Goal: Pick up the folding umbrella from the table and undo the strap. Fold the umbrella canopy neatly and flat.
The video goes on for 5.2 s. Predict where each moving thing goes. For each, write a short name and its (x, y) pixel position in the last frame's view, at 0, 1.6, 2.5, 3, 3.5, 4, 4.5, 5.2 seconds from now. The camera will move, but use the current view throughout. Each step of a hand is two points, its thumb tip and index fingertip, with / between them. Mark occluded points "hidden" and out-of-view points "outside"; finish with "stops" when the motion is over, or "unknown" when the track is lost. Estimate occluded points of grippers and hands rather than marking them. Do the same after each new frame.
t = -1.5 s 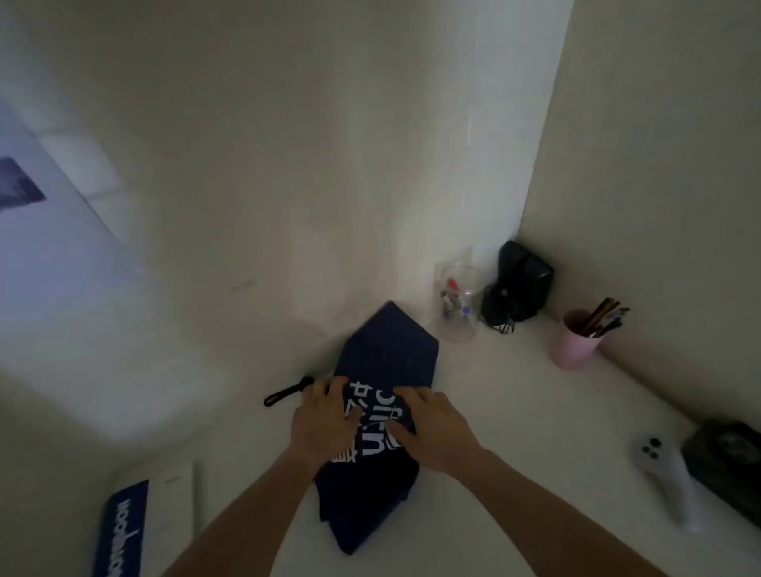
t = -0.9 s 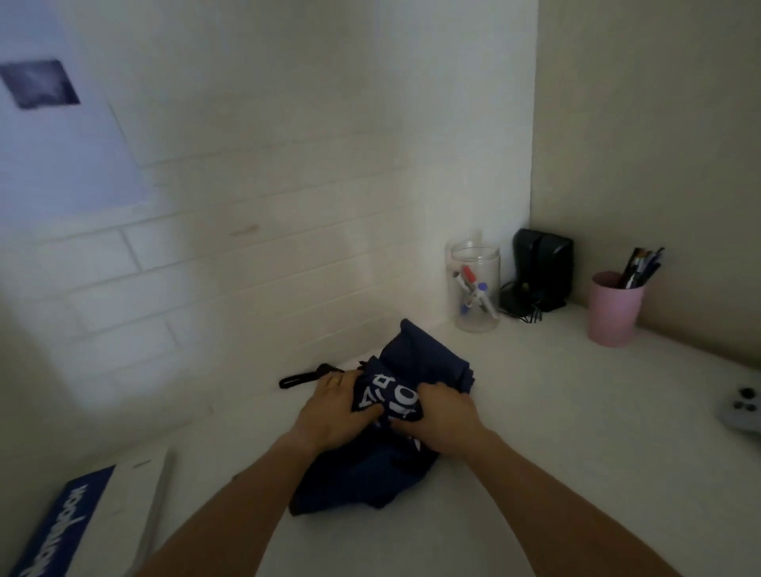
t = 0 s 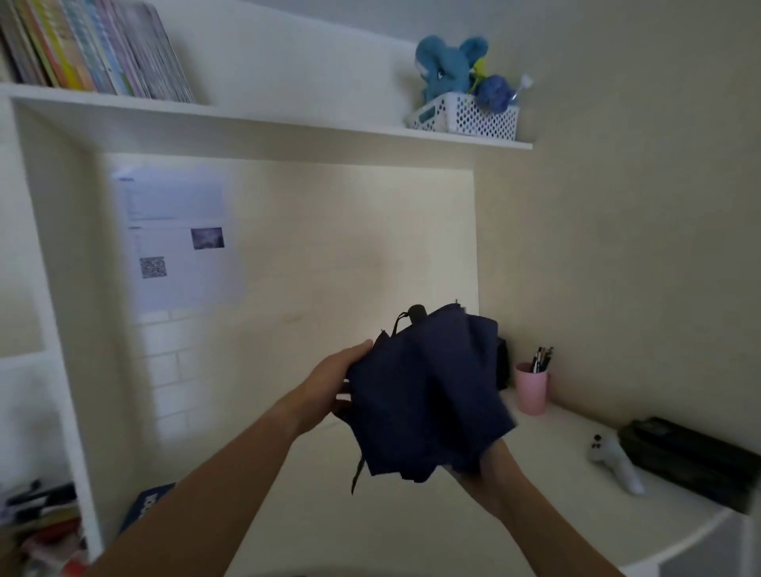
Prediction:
navy folding umbrella: (428, 387) (416, 396) (375, 389) (425, 330) (392, 281) (399, 299) (381, 397) (385, 454)
left hand: (373, 341)/(389, 364) (386, 349)/(377, 364) (386, 395)/(374, 316) (307, 364)/(309, 358) (328, 369)/(337, 379) (297, 371)/(312, 391) (325, 454)/(333, 463) (361, 516)/(358, 506)
right hand: (452, 418)/(448, 422) (432, 384)/(429, 375) (416, 369)/(438, 380) (480, 332)/(495, 323) (454, 293)/(463, 288) (463, 302)/(466, 302) (435, 394)/(437, 388) (447, 440)/(435, 422)

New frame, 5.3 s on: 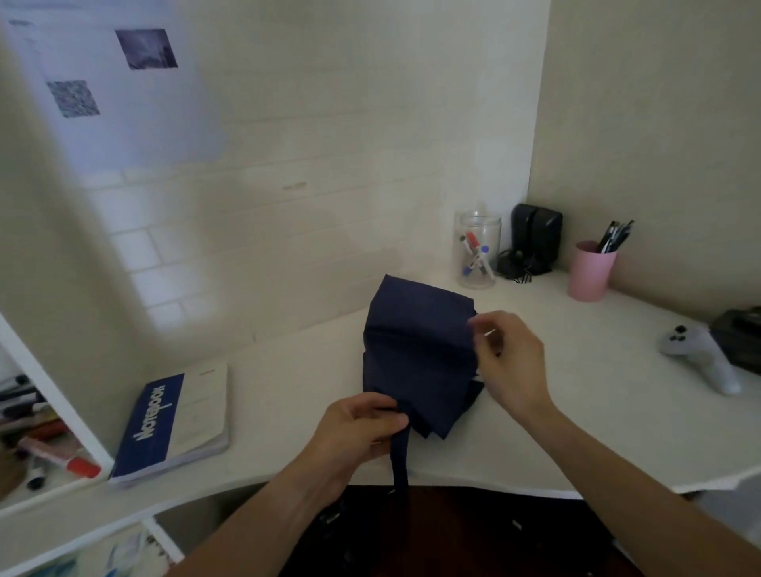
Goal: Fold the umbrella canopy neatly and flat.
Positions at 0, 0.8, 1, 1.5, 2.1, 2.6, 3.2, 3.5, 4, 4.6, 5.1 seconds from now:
navy folding umbrella: (421, 349) (381, 331) (382, 261) (411, 329) (424, 375) (425, 361) (410, 344) (412, 347) (427, 359) (446, 363) (438, 365)
left hand: (405, 422)/(400, 407) (328, 364)/(327, 364) (343, 317)/(341, 315) (425, 395)/(429, 386) (424, 471)/(424, 498) (398, 422)/(367, 405) (420, 381)/(406, 396) (370, 339)/(376, 348) (395, 392)/(401, 391) (421, 431)/(417, 415) (414, 420)/(411, 420)
right hand: (483, 338)/(470, 325) (394, 325)/(400, 314) (396, 280)/(390, 279) (450, 368)/(441, 373) (474, 543)/(451, 507) (490, 433)/(499, 420) (460, 388)/(465, 362) (453, 368)/(457, 345) (466, 391)/(465, 371) (495, 406)/(495, 402) (496, 419)/(496, 406)

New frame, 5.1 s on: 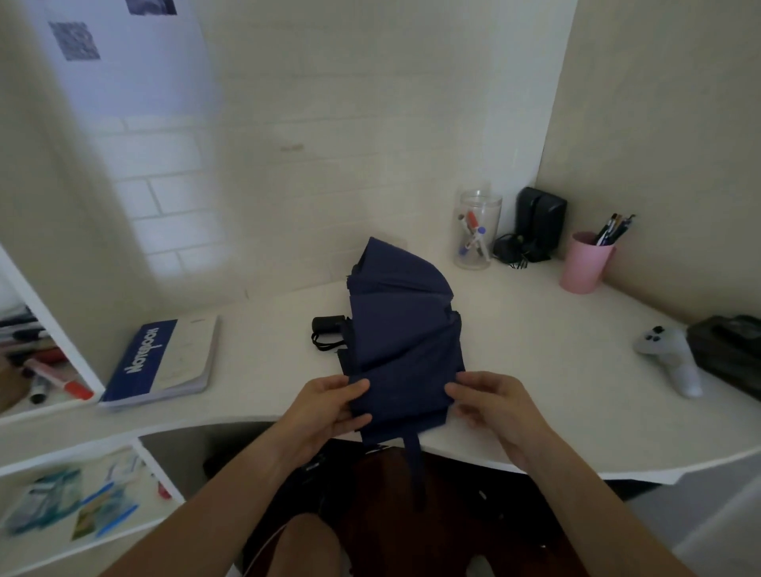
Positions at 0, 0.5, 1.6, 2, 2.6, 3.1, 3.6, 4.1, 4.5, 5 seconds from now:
navy folding umbrella: (401, 337) (388, 331) (392, 333) (387, 339) (388, 341) (387, 337) (386, 326) (380, 327) stops
left hand: (372, 384)/(372, 384) (374, 410)/(349, 391) (364, 322)/(363, 327) (377, 376)/(385, 373) (378, 411)/(353, 433) (388, 401)/(392, 378) (370, 411)/(384, 367) (369, 414)/(383, 377) (338, 351)/(368, 380) (364, 378)/(369, 393)
right hand: (450, 392)/(455, 381) (403, 395)/(403, 383) (454, 342)/(456, 338) (436, 370)/(436, 368) (449, 399)/(463, 374) (411, 413)/(401, 383) (401, 396)/(400, 365) (418, 301)/(421, 294) (442, 394)/(436, 378) (410, 343)/(421, 350)

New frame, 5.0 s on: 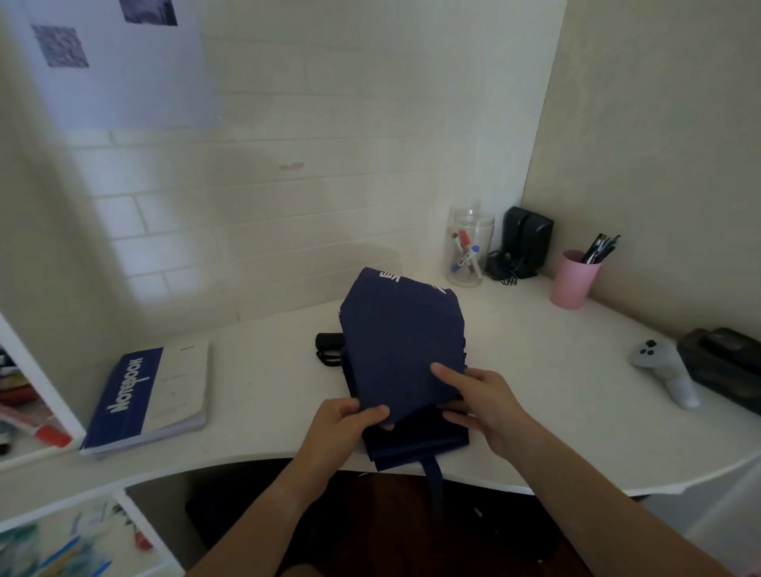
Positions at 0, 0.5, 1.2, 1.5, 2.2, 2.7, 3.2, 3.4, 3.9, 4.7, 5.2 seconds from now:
navy folding umbrella: (402, 357) (402, 362) (404, 365) (404, 362) (409, 367) (410, 374) stops
left hand: (386, 406)/(394, 422) (377, 422)/(360, 419) (396, 446)/(401, 398) (390, 450)/(392, 396) (383, 436)/(370, 411) (377, 361)/(382, 354) (389, 419)/(396, 404) (374, 404)/(388, 421) (374, 431)/(361, 451) (376, 450)/(402, 430) (375, 432)/(402, 419)
right hand: (431, 367)/(438, 373) (441, 433)/(466, 385) (412, 432)/(404, 387) (446, 323)/(462, 318) (443, 409)/(451, 403) (449, 404)/(442, 387) (459, 403)/(458, 378) (466, 408)/(463, 405) (479, 396)/(484, 389) (445, 357)/(452, 357) (426, 340)/(431, 330)

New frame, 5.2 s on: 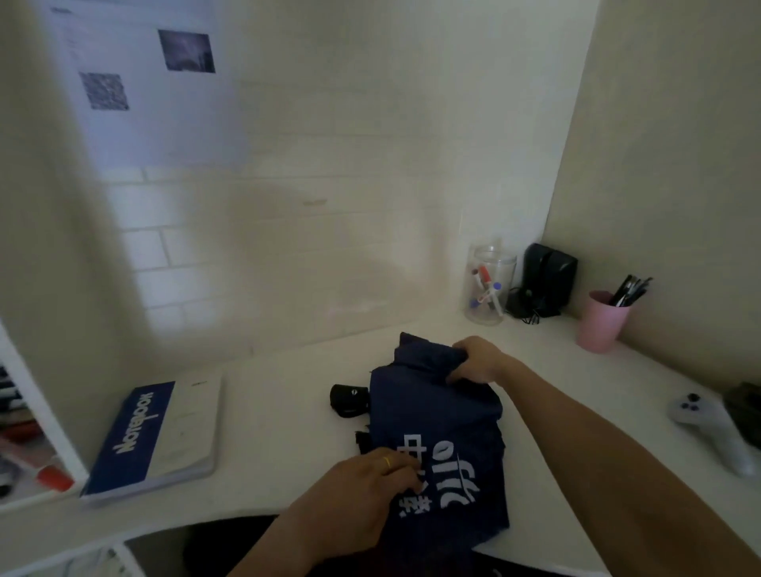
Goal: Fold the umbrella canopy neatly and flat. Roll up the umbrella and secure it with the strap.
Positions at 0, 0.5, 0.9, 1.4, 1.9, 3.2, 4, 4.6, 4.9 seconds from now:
navy folding umbrella: (434, 422) (426, 413) (428, 419) (433, 421) (430, 408) (432, 438) (428, 443) stops
left hand: (394, 490)/(424, 476) (395, 492)/(424, 470) (398, 488)/(411, 478) (423, 451)/(420, 459) (434, 484)/(447, 458) (423, 484)/(428, 446) (428, 507)/(440, 461) (417, 429)/(419, 400) (415, 430)/(412, 401)
right hand: (447, 384)/(452, 374) (459, 345)/(452, 338) (478, 482)/(462, 477) (467, 455)/(469, 464) (446, 354)/(462, 347) (446, 403)/(442, 373) (470, 448)/(449, 397) (451, 433)/(437, 387) (451, 431)/(450, 410)

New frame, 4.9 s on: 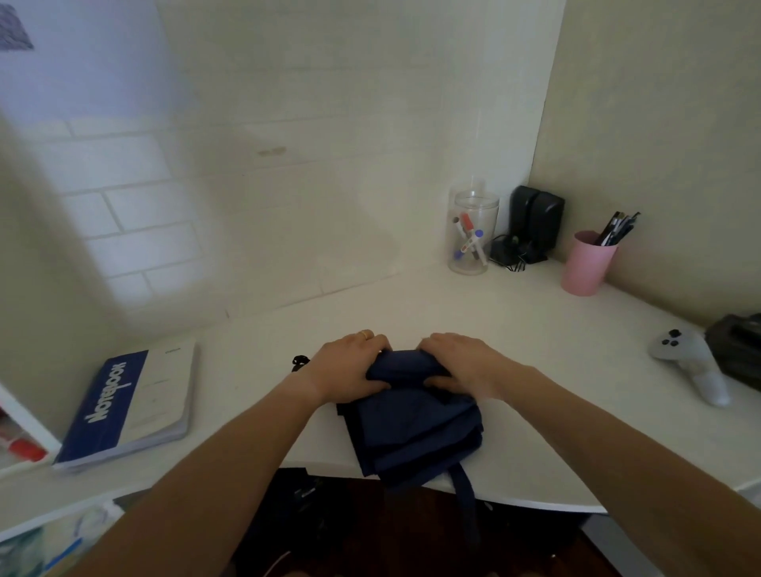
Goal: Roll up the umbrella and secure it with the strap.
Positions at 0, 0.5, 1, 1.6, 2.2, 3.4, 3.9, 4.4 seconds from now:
navy folding umbrella: (402, 395) (404, 395) (399, 400) (401, 400) (405, 391) (404, 405) (407, 405) (418, 408)
left hand: (389, 382)/(386, 354) (384, 382)/(395, 355) (379, 397)/(387, 371) (393, 392)/(389, 378) (394, 405)/(379, 372) (383, 412)/(391, 378) (393, 413)/(394, 382) (431, 426)/(413, 403)
right hand: (425, 381)/(425, 360) (432, 386)/(426, 360) (435, 400)/(424, 370) (440, 395)/(425, 365) (442, 370)/(449, 373) (446, 407)/(436, 380) (450, 413)/(438, 369) (459, 423)/(458, 383)

